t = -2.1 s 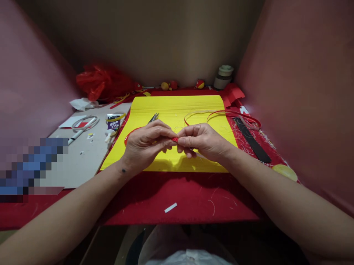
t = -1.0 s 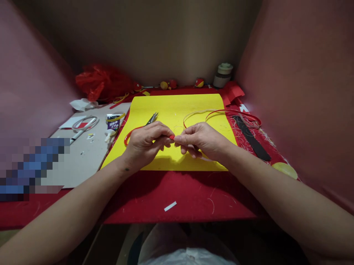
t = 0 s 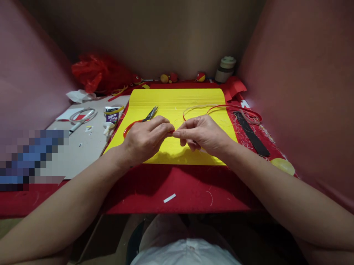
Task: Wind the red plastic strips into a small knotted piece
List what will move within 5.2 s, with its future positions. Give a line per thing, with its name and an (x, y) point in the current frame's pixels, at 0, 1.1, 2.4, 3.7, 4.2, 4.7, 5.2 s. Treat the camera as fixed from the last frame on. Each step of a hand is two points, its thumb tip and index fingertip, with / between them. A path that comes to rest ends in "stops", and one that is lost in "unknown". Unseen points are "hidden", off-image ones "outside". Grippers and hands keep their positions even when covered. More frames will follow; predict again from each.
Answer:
red plastic strips with small knotted end: (171, 132) (172, 130) (175, 127) (172, 138) (173, 136) (174, 139) (173, 142)
left hand: (170, 132)/(173, 132) (175, 131)/(175, 131) (172, 128)/(174, 129) (168, 128)/(172, 134) (170, 136)/(172, 132) (172, 140)/(174, 137) (172, 145)/(172, 141)
right hand: (171, 134)/(180, 141) (173, 132)/(177, 138) (181, 130)/(180, 134) (179, 141)/(177, 141) (179, 140)/(178, 138) (177, 142)/(178, 143) (174, 144)/(177, 146)

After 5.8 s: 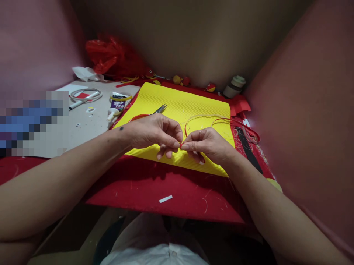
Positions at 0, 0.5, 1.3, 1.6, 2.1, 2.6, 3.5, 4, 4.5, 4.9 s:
red plastic strips with small knotted end: (181, 146) (181, 144) (187, 135) (188, 133) (187, 131) (187, 132) (187, 136) (188, 139) stops
left hand: (182, 149)/(183, 144) (184, 149)/(182, 143) (188, 140)/(189, 135) (188, 137)/(189, 136) (188, 134)/(188, 131) (185, 134)/(188, 132) (184, 136)/(188, 135) (184, 139)/(188, 140) (182, 140)/(185, 141) (182, 140)/(183, 141)
right hand: (180, 147)/(185, 152) (179, 145)/(187, 150) (187, 137)/(190, 140) (189, 137)/(189, 141) (188, 134)/(186, 135) (187, 135)/(183, 135) (188, 137)/(188, 141) (189, 141)/(187, 146) (188, 143)/(189, 146) (190, 146)/(190, 148)

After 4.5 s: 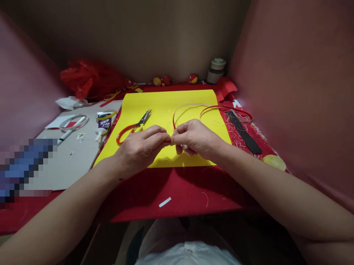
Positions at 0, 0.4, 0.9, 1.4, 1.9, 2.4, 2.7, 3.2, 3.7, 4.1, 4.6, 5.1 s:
red plastic strips with small knotted end: (171, 140) (171, 140) (170, 139) (165, 137) (162, 139) (166, 138) (167, 140) (172, 143) (172, 143) (168, 143) (165, 137) (161, 133)
left hand: (166, 142)/(170, 141) (166, 142)/(169, 143) (168, 146)/(173, 131) (167, 139)/(167, 138) (158, 140)/(162, 134) (159, 143)/(165, 138) (164, 141)/(167, 140) (168, 141)/(170, 142) (167, 141)/(170, 141) (163, 144)/(168, 141) (164, 140)/(165, 139) (164, 137)/(162, 136)
right hand: (174, 143)/(174, 146) (174, 145)/(175, 148) (165, 144)/(174, 148) (166, 138)/(172, 144) (163, 141)/(169, 145) (164, 144)/(167, 146) (164, 144)/(166, 146) (179, 144)/(179, 155) (176, 145)/(177, 154) (169, 144)/(175, 152) (173, 143)/(165, 138) (162, 134)/(169, 137)

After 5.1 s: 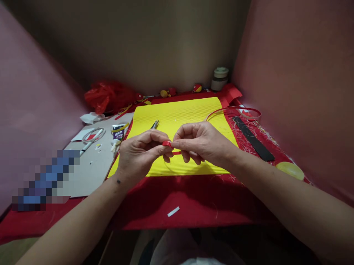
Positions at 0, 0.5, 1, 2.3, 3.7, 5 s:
red plastic strips with small knotted end: (167, 144) (168, 145) (168, 145) (176, 144) (175, 146) (177, 151)
left hand: (171, 147)/(169, 145) (172, 149)/(169, 146) (172, 150)/(170, 145) (173, 151)/(177, 148) (177, 150)/(177, 146) (176, 156)/(179, 151)
right hand: (168, 144)/(175, 147) (172, 145)/(177, 150) (172, 144)/(176, 147) (179, 151)/(176, 147) (178, 150)/(181, 152) (183, 156)/(190, 158)

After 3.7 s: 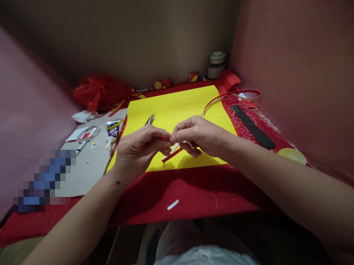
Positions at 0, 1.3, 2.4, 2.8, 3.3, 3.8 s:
red plastic strips with small knotted end: (170, 139) (172, 144) (165, 139) (165, 140) (163, 137) (168, 129)
left hand: (172, 143)/(171, 139) (172, 149)/(175, 144) (168, 142)/(168, 141) (167, 141)/(167, 144) (168, 140)/(166, 131) (174, 145)/(179, 147)
right hand: (173, 142)/(176, 145) (179, 149)/(186, 151) (163, 140)/(173, 146) (164, 142)/(180, 148) (161, 139)/(173, 144) (163, 132)/(170, 140)

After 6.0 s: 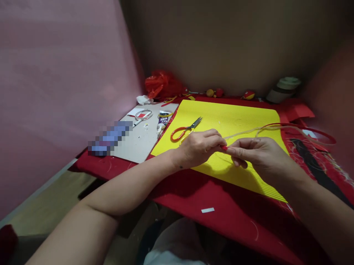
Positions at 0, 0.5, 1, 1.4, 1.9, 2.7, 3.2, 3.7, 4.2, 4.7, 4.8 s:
right hand: (225, 148)/(234, 161) (225, 150)/(230, 153) (226, 148)/(231, 155) (228, 147)/(231, 153) (220, 148)/(228, 154) (223, 148)/(225, 152) (226, 148)/(228, 154) (228, 148)/(229, 150) (223, 146)/(229, 154) stops

